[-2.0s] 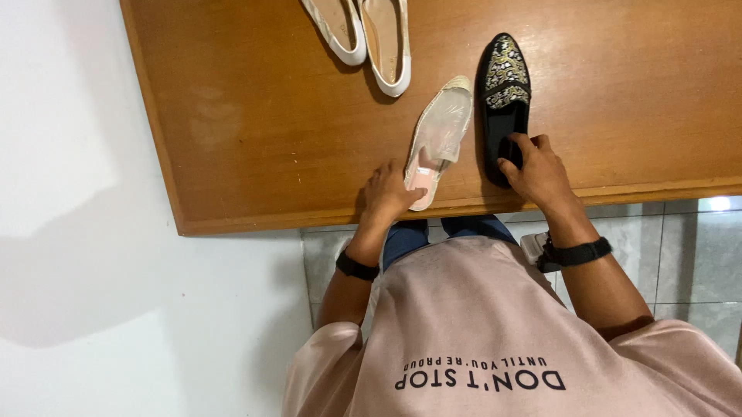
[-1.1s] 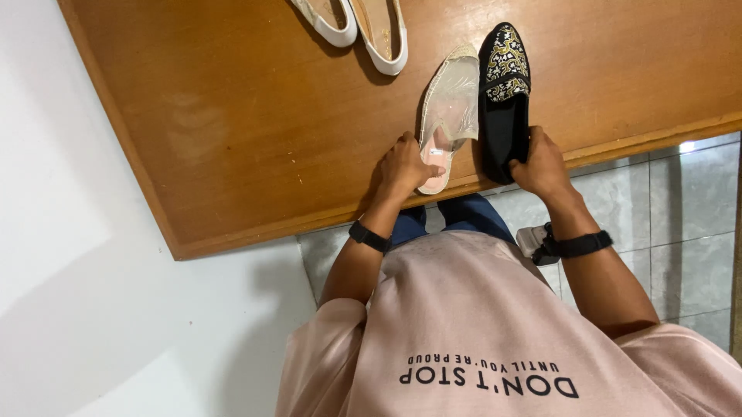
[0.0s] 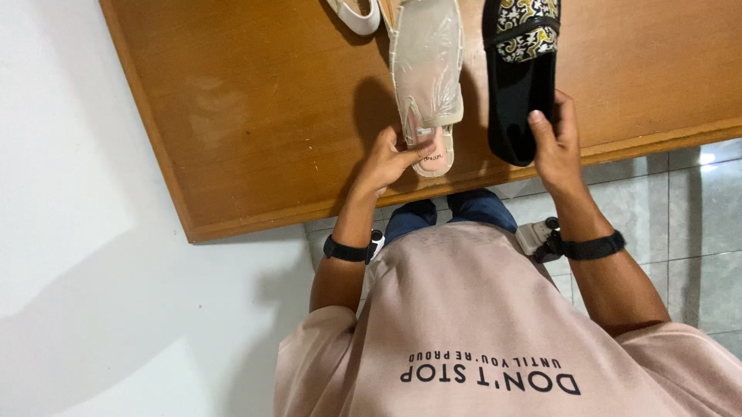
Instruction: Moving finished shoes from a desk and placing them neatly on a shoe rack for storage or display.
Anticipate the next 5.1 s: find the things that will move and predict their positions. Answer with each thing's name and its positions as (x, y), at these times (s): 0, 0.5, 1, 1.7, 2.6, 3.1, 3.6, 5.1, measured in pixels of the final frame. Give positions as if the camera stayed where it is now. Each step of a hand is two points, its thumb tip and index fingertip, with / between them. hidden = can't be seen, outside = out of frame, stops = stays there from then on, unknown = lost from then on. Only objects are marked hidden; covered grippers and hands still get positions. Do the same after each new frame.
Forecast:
cream mesh mule with pink insole: (428, 75) (442, 88) (537, 96) (733, 130) outside outside outside outside
black loafer with gold pattern: (522, 60) (515, 87) (614, 102) outside outside outside outside outside
left hand: (433, 149)/(424, 132) (460, 160)/(458, 148) (545, 169)/(544, 151) (706, 218)/(706, 170) outside outside outside outside
right hand: (536, 112)/(540, 95) (493, 160)/(533, 103) (569, 186)/(615, 125) outside outside outside outside outside

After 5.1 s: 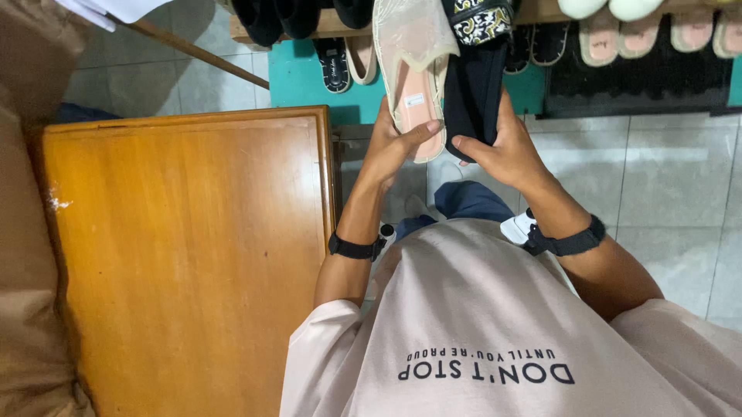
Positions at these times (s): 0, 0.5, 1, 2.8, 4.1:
cream mesh mule with pink insole: (414, 56) (350, 53) (269, 39) (240, 87) (612, 170)
black loafer with gold pattern: (477, 52) (411, 19) outside hidden hidden
left hand: (437, 128)/(410, 87) (392, 115)/(362, 83) (321, 96)/(292, 68) (279, 136)/(256, 112) (571, 237)/(573, 203)
right hand: (456, 143)/(482, 73) (426, 106)/(444, 29) (335, 72)/(350, 1) (269, 32)/(261, 4) (608, 216)/(635, 195)

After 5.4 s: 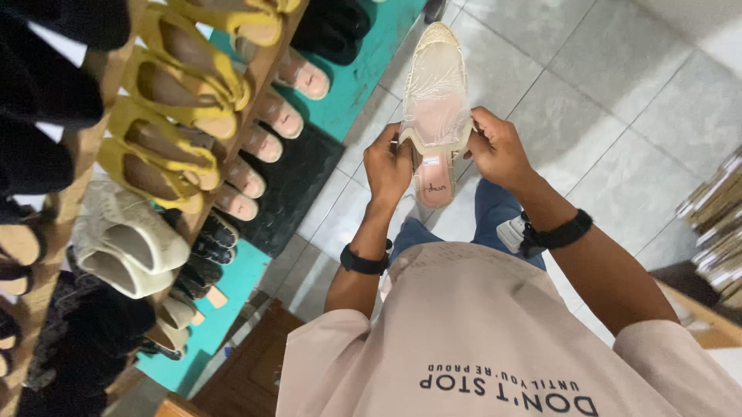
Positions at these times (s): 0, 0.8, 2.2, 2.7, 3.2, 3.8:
cream mesh mule with pink insole: (437, 114) outside outside outside outside outside
left hand: (405, 139)/(410, 126) outside outside outside outside outside
right hand: (470, 132)/(455, 121) outside outside outside outside outside

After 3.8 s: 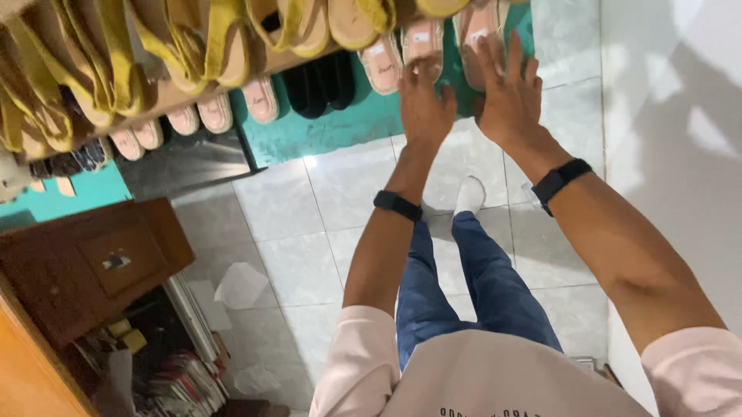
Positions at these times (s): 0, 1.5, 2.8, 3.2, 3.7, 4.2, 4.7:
left hand: (447, 87)/(435, 58) (165, 383)/(160, 374) outside outside outside outside outside
right hand: (483, 112)/(487, 43) (227, 279)/(217, 261) outside outside outside outside outside

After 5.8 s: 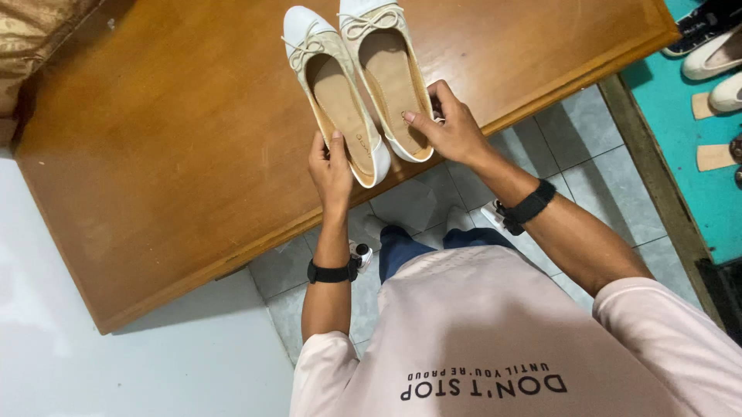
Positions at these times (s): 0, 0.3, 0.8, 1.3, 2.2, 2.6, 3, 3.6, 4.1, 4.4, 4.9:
cream ballet flat with bow, left shoe: (335, 96) (340, 109) (311, 175) (319, 139) (386, 43) (321, 95) (303, 133) (336, 155) (387, 206) (398, 229) (398, 236)
cream ballet flat with bow, right shoe: (386, 67) (391, 92) (348, 148) (364, 118) (486, 19) (372, 77) (351, 119) (375, 153) (437, 201) (449, 223) (452, 222)
left hand: (336, 133)/(339, 128) (350, 152)/(339, 154) (331, 205)/(307, 190) (337, 162)/(316, 148) (368, 46)/(377, 58) (317, 111)/(322, 115) (307, 153)/(304, 148) (357, 182)/(334, 163) (409, 230)/(382, 210) (416, 248)/(396, 236) (393, 256)/(393, 241)
right hand: (407, 116)/(420, 102) (401, 153)/(412, 102) (371, 178)/(369, 165) (378, 148)/(379, 128) (504, 16)/(475, 36) (373, 98)/(377, 77) (370, 134)/(373, 103) (383, 184)/(390, 131) (449, 230)/(445, 179) (467, 253)/(457, 199) (470, 246)/(459, 198)

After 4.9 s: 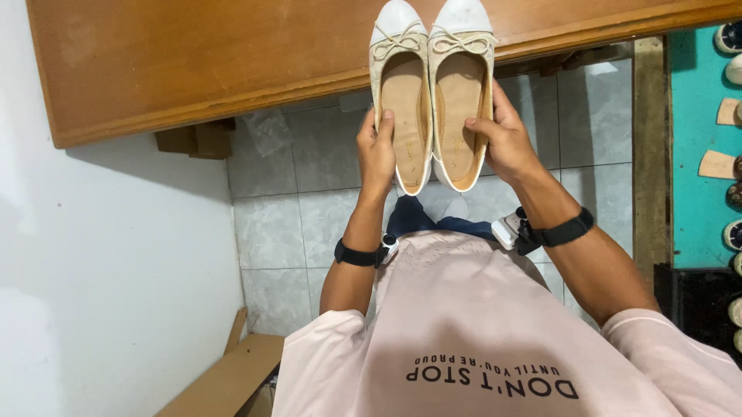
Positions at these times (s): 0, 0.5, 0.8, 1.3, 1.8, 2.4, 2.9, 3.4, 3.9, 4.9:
cream ballet flat with bow, left shoe: (401, 95) (346, 83) (327, 73) (325, 18) outside outside (433, 22) (371, 5) (376, 10) outside
cream ballet flat with bow, right shoe: (461, 90) (406, 72) (391, 64) (422, 12) outside outside (479, 4) outside (424, 1) outside
left hand: (389, 112)/(393, 103) (359, 109)/(343, 90) (328, 88)/(334, 79) (325, 22)/(343, 39) outside outside (425, 40)/(440, 41) (370, 11)/(362, 16) (369, 24)/(356, 20) outside
right hand: (469, 123)/(476, 71) (404, 101)/(413, 52) (389, 68)/(384, 71) (422, 3)/(396, 13) outside outside outside (426, 42)/(438, 6) (438, 25)/outside outside

